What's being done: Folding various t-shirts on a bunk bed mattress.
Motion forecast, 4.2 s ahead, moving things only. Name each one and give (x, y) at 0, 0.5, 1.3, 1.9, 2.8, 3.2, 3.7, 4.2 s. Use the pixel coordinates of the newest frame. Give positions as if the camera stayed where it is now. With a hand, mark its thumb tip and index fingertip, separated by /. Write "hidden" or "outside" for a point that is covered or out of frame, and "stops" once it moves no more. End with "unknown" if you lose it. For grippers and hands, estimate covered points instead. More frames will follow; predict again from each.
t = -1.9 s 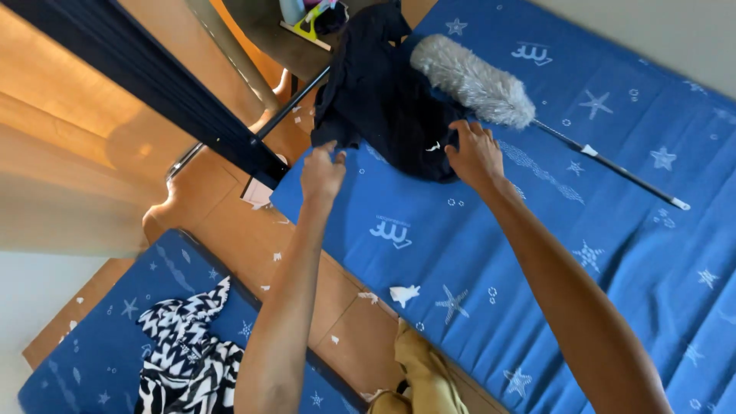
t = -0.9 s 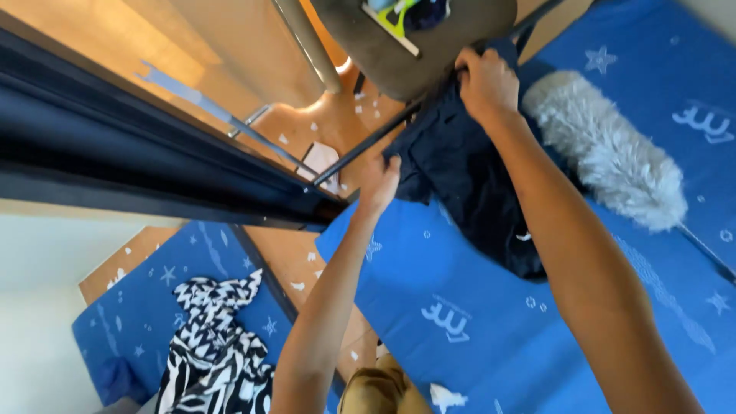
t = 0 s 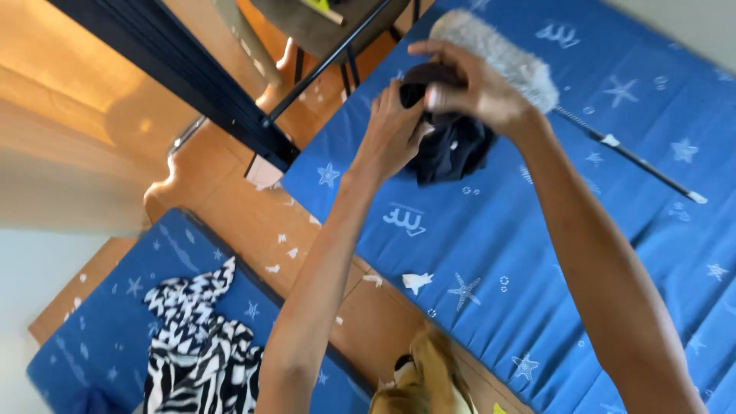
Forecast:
black printed t-shirt: (446, 129) (554, 179) outside (701, 293) (652, 303) (648, 288) (644, 287) (650, 295)
left hand: (429, 126)/(429, 100) (533, 187)/(531, 136) (589, 214)/(662, 194) unknown
right hand: (424, 101)/(414, 58) (551, 179)/(571, 142) outside unknown

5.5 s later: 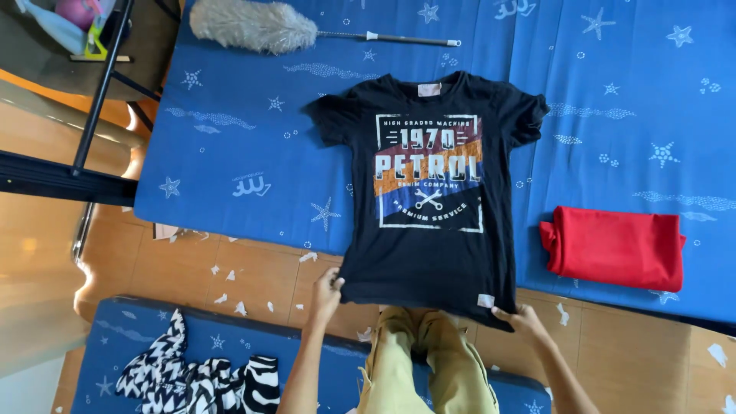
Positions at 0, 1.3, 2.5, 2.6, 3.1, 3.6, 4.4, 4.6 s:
black printed t-shirt: (428, 190) (431, 165) (419, 165) (419, 168) (420, 170) (419, 161) (431, 154) (433, 156)
left hand: (347, 279)/(347, 272) (331, 138)/(326, 122) (306, 77)/(306, 76) (312, 84)/(312, 79) (358, 76)/(350, 77) (347, 75)/(335, 66) (407, 142)/(397, 128) (413, 155)/(399, 141)
right hand: (493, 310)/(495, 313) (496, 172)/(506, 155) (525, 84)/(533, 81) (524, 96)/(531, 89) (472, 74)/(480, 74) (494, 78)/(507, 75) (496, 90)/(502, 68) (486, 96)/(484, 72)

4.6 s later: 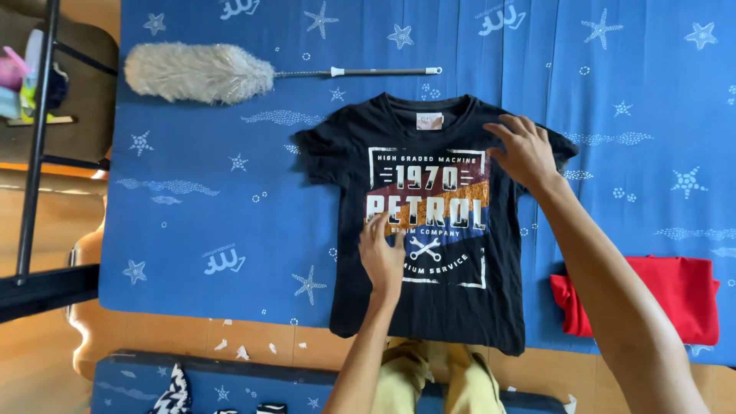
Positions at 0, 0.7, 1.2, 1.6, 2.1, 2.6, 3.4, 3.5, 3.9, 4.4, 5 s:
black printed t-shirt: (428, 219) (428, 259) (427, 260) (425, 237) (417, 246) (419, 236) (388, 246) (388, 251) (377, 278) (378, 287) (379, 275)
left hand: (403, 232)/(386, 216) (410, 390)/(390, 385) (455, 394)/(438, 375) (462, 372)/(462, 361) (470, 405)/(475, 395) outside/(475, 410) (391, 400)/(393, 392) (382, 391)/(376, 382) (341, 387)/(307, 378) outside/(318, 413) outside
right hand: (490, 152)/(489, 123) (526, 210)/(515, 195) (542, 206)/(543, 178) (555, 176)/(566, 152) (557, 172)/(564, 166) (522, 133)/(530, 119) (410, 160)/(404, 145) (405, 171)/(397, 158) (352, 193)/(353, 176) (286, 232)/(288, 197) (372, 164)/(381, 162)

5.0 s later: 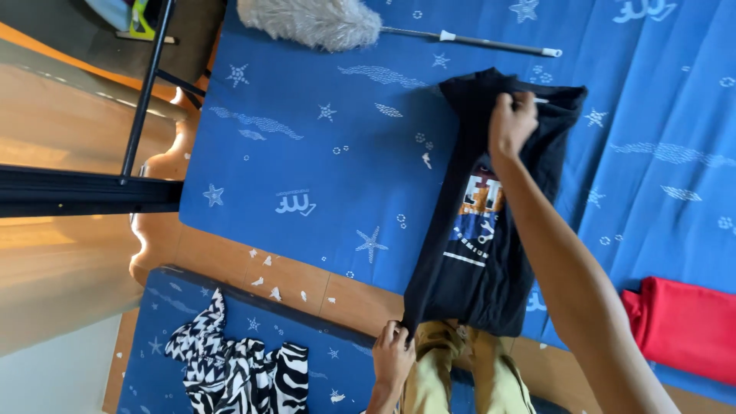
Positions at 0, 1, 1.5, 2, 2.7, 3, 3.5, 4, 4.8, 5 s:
black printed t-shirt: (489, 207) (520, 205) (513, 184) (503, 183) (528, 175) (558, 187) (557, 273) (529, 270) (506, 255) (504, 235)
left hand: (411, 337)/(406, 336) (498, 142)/(505, 128) (495, 62)/(506, 50) (505, 67)/(488, 30) (519, 63)/(524, 50) (524, 113)/(533, 98) (478, 319)/(497, 311) (464, 287)/(471, 279) (483, 187)/(472, 188) (481, 162)/(469, 164)
right hand: (506, 96)/(512, 97) (573, 96)/(572, 82) (567, 80)/(572, 73) (568, 80)/(595, 56) (587, 92)/(602, 77) (614, 127)/(635, 112) (586, 331)/(589, 317) (527, 316)/(546, 311) (564, 205)/(581, 201) (566, 179)/(579, 175)

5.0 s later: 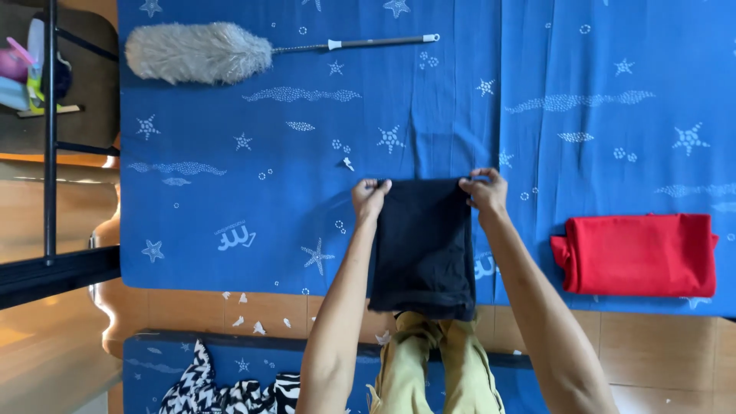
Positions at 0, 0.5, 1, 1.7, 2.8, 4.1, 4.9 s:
black printed t-shirt: (422, 247) (415, 175) (417, 168) (423, 209) (423, 213) (421, 198) (426, 198)
left hand: (388, 180)/(379, 184) (382, 117)/(362, 114) (390, 130)/(377, 116) (369, 219)/(383, 220) (383, 204)/(372, 193) (401, 209)/(389, 189) (413, 214)/(364, 199)
right hand: (460, 182)/(471, 176) (448, 112)/(464, 103) (441, 123)/(451, 121) (475, 227)/(457, 224) (461, 192)/(478, 182) (418, 181)/(418, 159) (430, 192)/(479, 166)

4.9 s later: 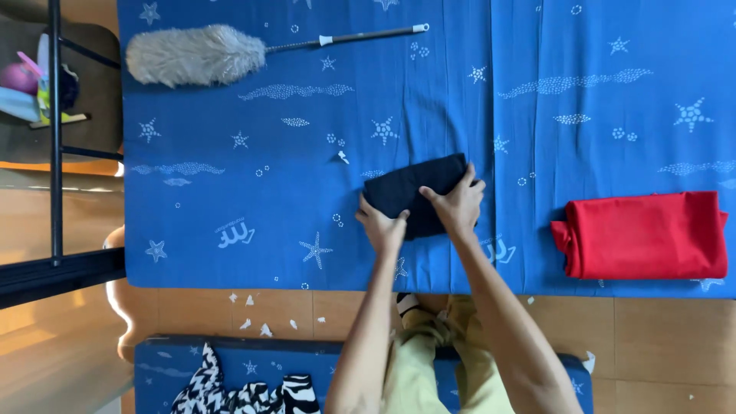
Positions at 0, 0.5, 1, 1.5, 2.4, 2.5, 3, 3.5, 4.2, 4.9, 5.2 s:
black printed t-shirt: (419, 195) (479, 199) (673, 233) (706, 260) (684, 286) (674, 293) (526, 330) (422, 410) outside outside outside
folded red shirt: (642, 236) (642, 236) (642, 236) (642, 236) (659, 300) (658, 303) (540, 304) (444, 268) (360, 367) (334, 355) (298, 369)
left hand: (406, 212)/(358, 195) (457, 198)/(446, 199) (638, 237)/(607, 222) (666, 257)/(598, 243) (657, 298)/(618, 282) (647, 304)/(613, 289) (500, 357)/(493, 337) outside outside outside outside
right hand: (422, 190)/(472, 165) (504, 187)/(509, 177) (716, 223)/(719, 205) (732, 254)/outside outside/(719, 276) (725, 288)/(704, 278) (566, 322)/(554, 302) (448, 383)/(437, 360) outside/(301, 413) (256, 410)/(260, 394) outside/(221, 413)

